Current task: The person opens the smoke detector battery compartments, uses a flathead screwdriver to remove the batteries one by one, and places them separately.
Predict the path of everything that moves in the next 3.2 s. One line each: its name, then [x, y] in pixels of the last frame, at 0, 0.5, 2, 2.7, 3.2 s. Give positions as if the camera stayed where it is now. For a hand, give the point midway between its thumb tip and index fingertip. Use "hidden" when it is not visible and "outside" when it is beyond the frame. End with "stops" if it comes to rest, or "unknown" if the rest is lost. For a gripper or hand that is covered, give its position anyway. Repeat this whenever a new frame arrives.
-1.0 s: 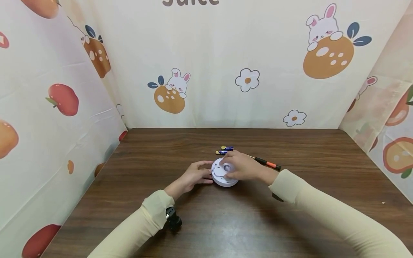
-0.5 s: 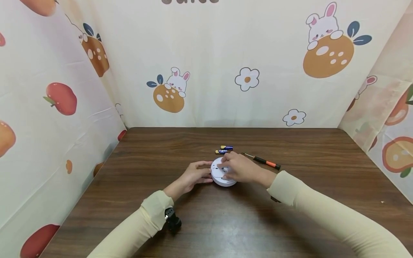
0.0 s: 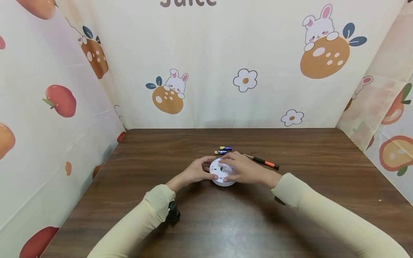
round white smoke detector: [223, 172] [224, 173] [226, 171] [226, 161] [227, 166]
left hand: [217, 168] [217, 170] [218, 167] [218, 160] [220, 165]
right hand: [222, 173] [231, 175] [235, 166] [236, 156] [235, 165]

